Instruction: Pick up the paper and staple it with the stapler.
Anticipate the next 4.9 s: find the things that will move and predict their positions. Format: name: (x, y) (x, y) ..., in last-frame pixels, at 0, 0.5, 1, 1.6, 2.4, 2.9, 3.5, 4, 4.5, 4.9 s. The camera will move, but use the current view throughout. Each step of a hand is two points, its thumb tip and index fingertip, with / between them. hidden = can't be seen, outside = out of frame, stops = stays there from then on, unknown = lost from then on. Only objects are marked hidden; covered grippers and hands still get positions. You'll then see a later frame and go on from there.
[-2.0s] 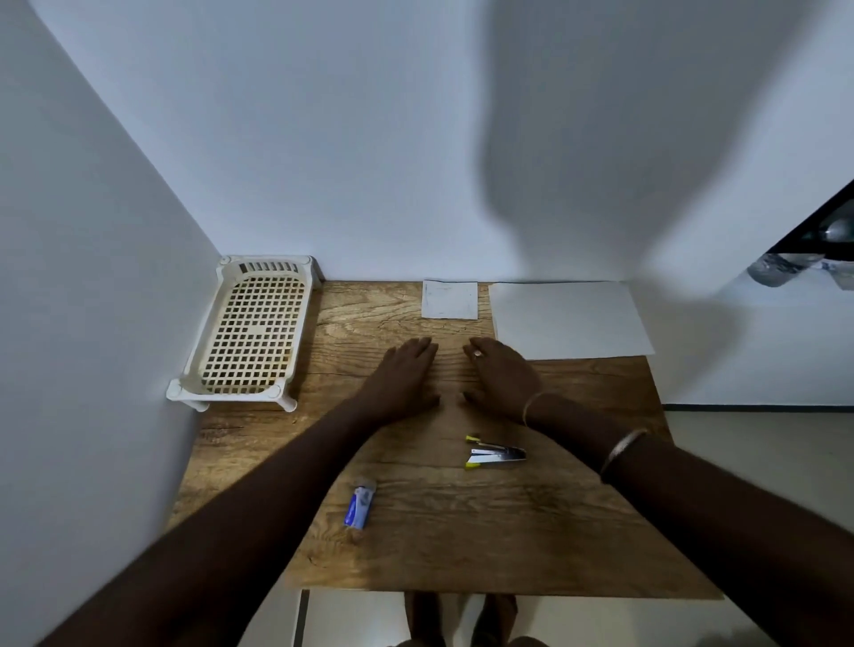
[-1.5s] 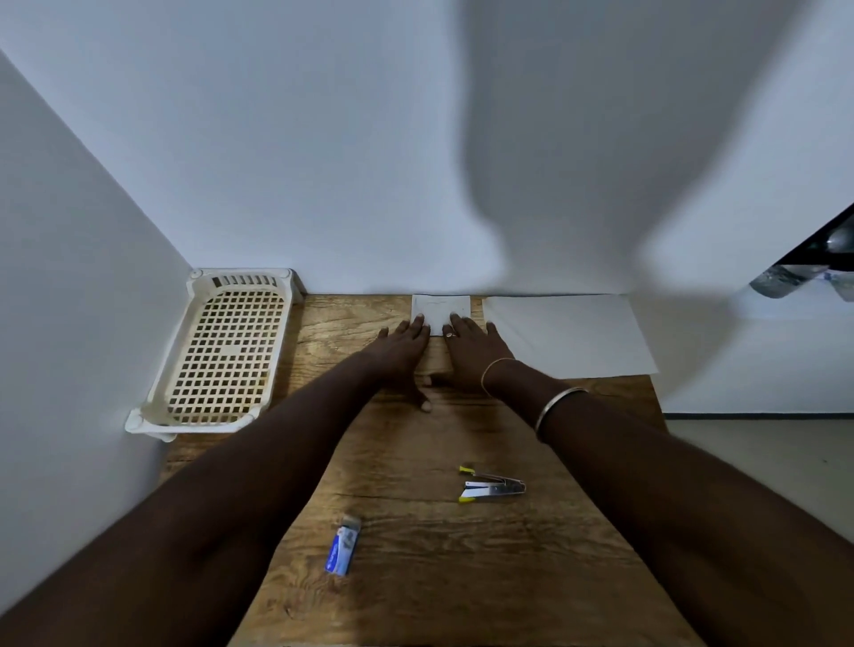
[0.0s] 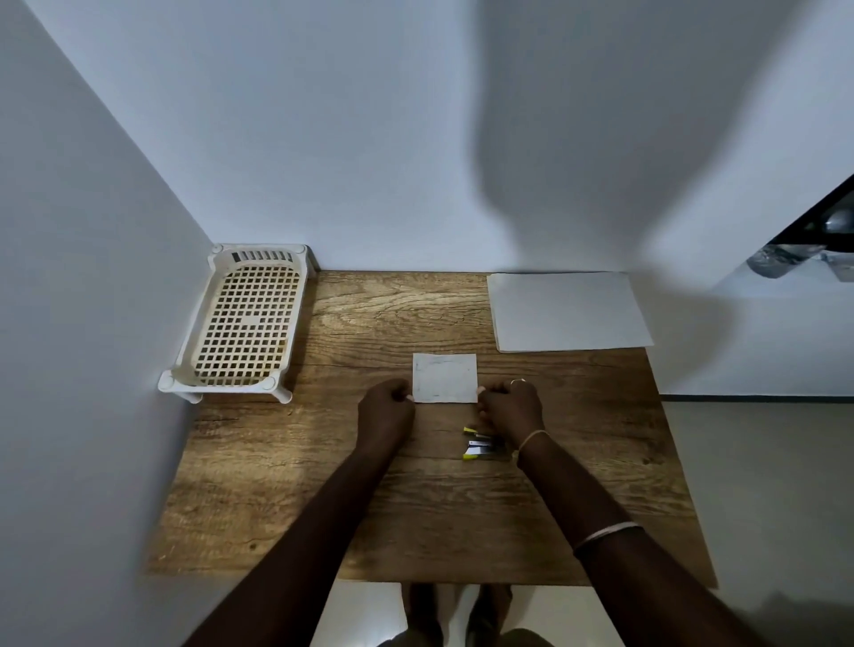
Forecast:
small white folded paper: (444, 378) (449, 387) (456, 334) (463, 296) (457, 305) (460, 310) (459, 315) (465, 323) (468, 333) (469, 340)
metal stapler with yellow tips: (483, 447) (483, 447) (483, 447) (483, 447) (478, 417) (474, 378) (470, 375) (473, 376) (477, 390) (478, 395)
left hand: (410, 399)/(408, 381) (419, 410)/(425, 398) (423, 350)/(427, 350) (428, 318)/(429, 315) (428, 328)/(426, 326) (431, 333)/(431, 332) (430, 338)/(433, 333) (441, 342)/(443, 337) (471, 345)/(449, 329) (473, 352)/(445, 334)
right hand: (476, 390)/(476, 394) (475, 393)/(478, 404) (493, 344)/(495, 350) (510, 347)/(508, 359) (470, 410)/(465, 414) (477, 363)/(456, 377) (469, 359)/(451, 366) (471, 362)/(464, 387) (468, 377)/(461, 387) (469, 382)/(464, 394)

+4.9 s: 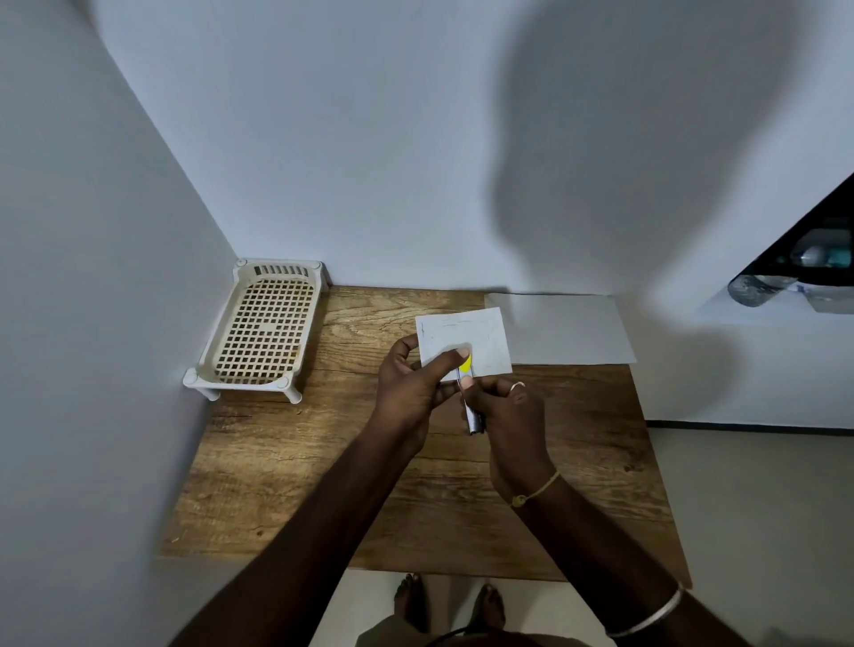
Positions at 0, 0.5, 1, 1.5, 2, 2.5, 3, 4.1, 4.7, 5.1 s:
small white folded paper: (463, 343) (468, 336) (467, 340) (470, 338) (461, 339) (450, 339) (452, 335) (454, 343) (457, 359) (456, 356)
metal stapler with yellow tips: (470, 392) (473, 383) (471, 379) (482, 377) (472, 379) (475, 384) (476, 381) (481, 408) (477, 445) (479, 446)
left hand: (466, 353)/(442, 339) (451, 345)/(458, 344) (454, 353)/(458, 345) (459, 353)/(458, 344) (453, 352)/(454, 343) (445, 350)/(440, 345) (445, 345)/(442, 340) (444, 352)/(441, 348) (447, 368)/(442, 361) (446, 366)/(441, 360)
right hand: (462, 380)/(458, 391) (470, 373)/(462, 379) (458, 383)/(475, 383) (465, 384)/(475, 378) (459, 386)/(472, 380) (464, 385)/(472, 380) (464, 382)/(479, 375) (474, 418)/(481, 396) (488, 453)/(474, 429) (480, 457)/(476, 426)

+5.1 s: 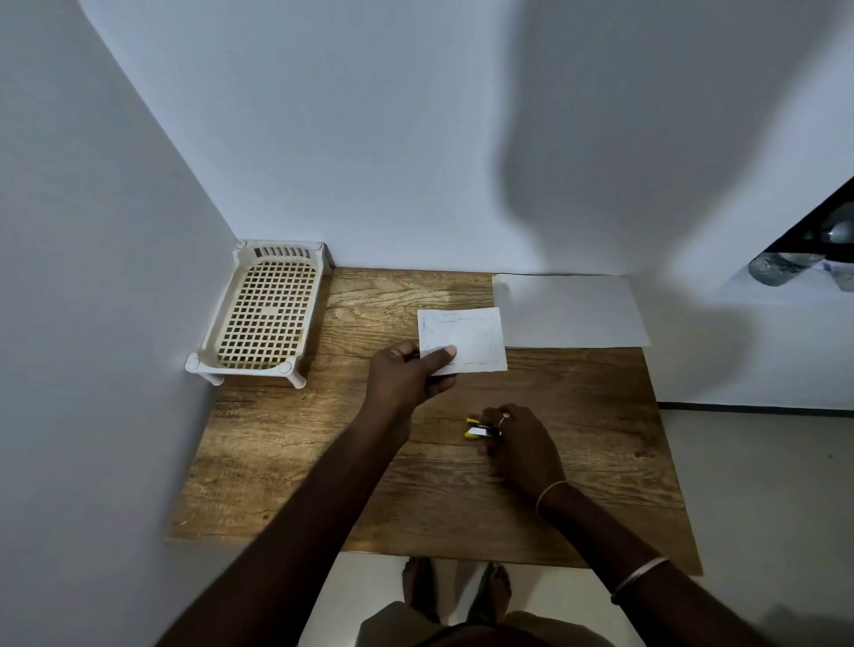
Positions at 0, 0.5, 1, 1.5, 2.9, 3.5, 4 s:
small white folded paper: (462, 340) (458, 333) (460, 329) (459, 334) (458, 290) stops
left hand: (451, 351)/(446, 344) (448, 341)/(442, 335) (438, 336)/(433, 336) (440, 342)/(432, 348) (456, 330)/(445, 303) (459, 324)/(446, 296) (448, 349)/(444, 322)
right hand: (487, 442)/(483, 410) (500, 331)/(495, 338) (486, 337)/(494, 339) (480, 339)/(488, 343) (462, 320)/(467, 303) (465, 311)/(467, 296) (478, 338)/(478, 319)

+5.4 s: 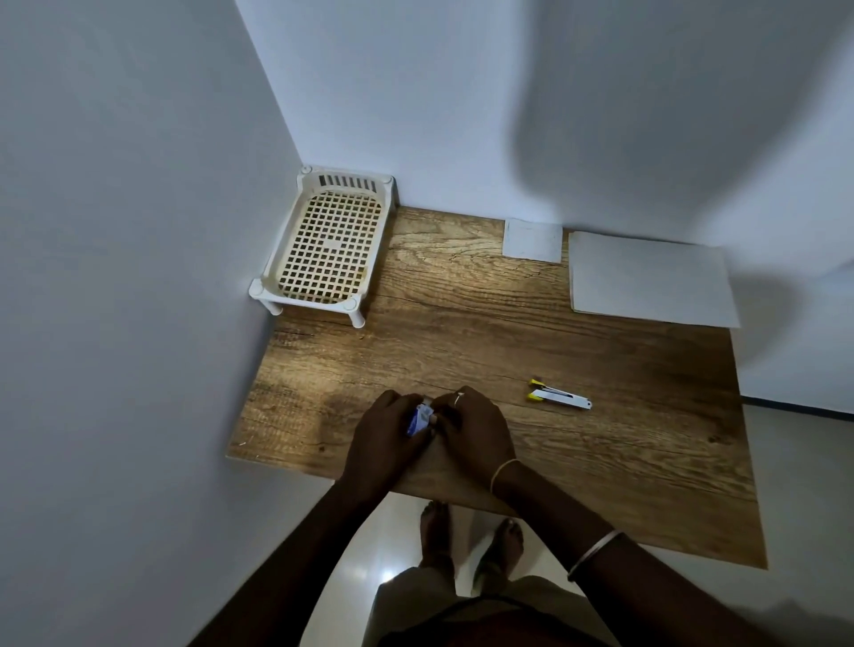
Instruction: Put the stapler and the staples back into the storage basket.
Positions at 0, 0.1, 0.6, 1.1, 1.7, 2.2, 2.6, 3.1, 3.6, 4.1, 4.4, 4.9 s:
small blue staple box: (420, 420) (421, 419) (421, 417) (422, 417) (422, 415) (422, 415) (422, 415) (423, 416) (451, 406) (561, 391) stops
left hand: (430, 431)/(419, 398) (431, 431)/(422, 401) (432, 428)/(418, 400) (432, 427)/(415, 394) (432, 425)/(417, 391) (432, 429)/(418, 394) (433, 427)/(416, 392) (434, 424)/(415, 392) (456, 412)/(447, 372) (559, 396)/(568, 353) (554, 398)/(564, 358) (547, 398)/(566, 355)
right hand: (436, 412)/(429, 406) (438, 412)/(431, 406) (436, 408)/(427, 395) (438, 403)/(427, 397) (434, 400)/(428, 403) (434, 398)/(430, 401) (439, 403)/(430, 399) (438, 411)/(426, 404) (475, 404)/(456, 386) (575, 403)/(571, 376) (574, 399)/(567, 384) (568, 405)/(560, 383)

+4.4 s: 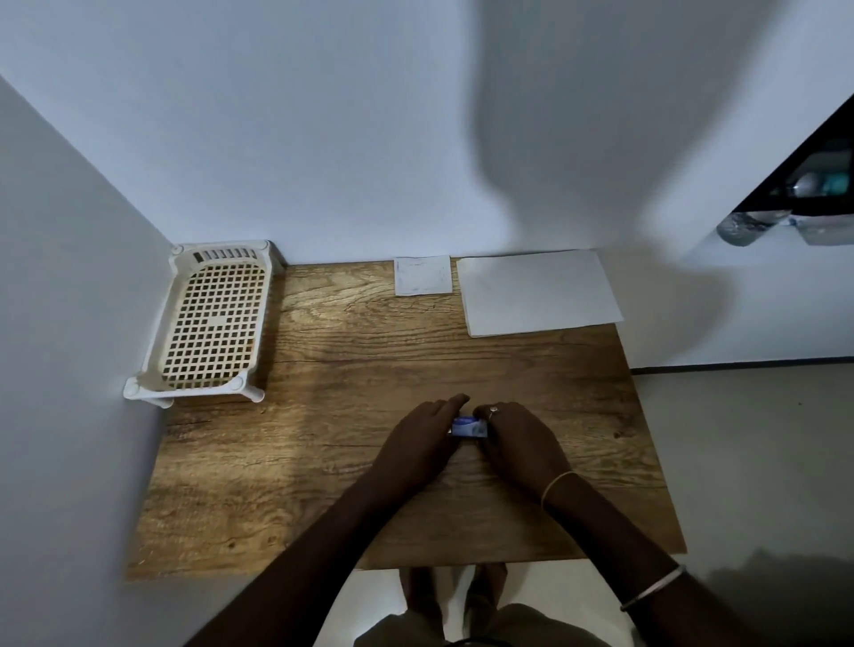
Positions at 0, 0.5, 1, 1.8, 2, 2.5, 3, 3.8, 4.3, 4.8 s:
small blue staple box: (468, 427) (469, 428) (402, 391) (212, 274) (214, 279) (221, 283) (203, 297) (214, 332) stops
left hand: (459, 433)/(463, 390) (455, 433)/(465, 386) (391, 394)/(400, 364) (200, 287)/(205, 264) (201, 291)/(210, 268) (207, 298)/(218, 275) (186, 316)/(199, 289) (202, 341)/(206, 318) (204, 341)/(207, 312) (206, 351)/(197, 316)
right hand: (479, 429)/(472, 414) (477, 435)/(467, 413) (412, 397)/(403, 383) (231, 279)/(226, 273) (230, 282)/(228, 273) (237, 285)/(233, 276) (209, 309)/(216, 293) (220, 339)/(229, 323) stops

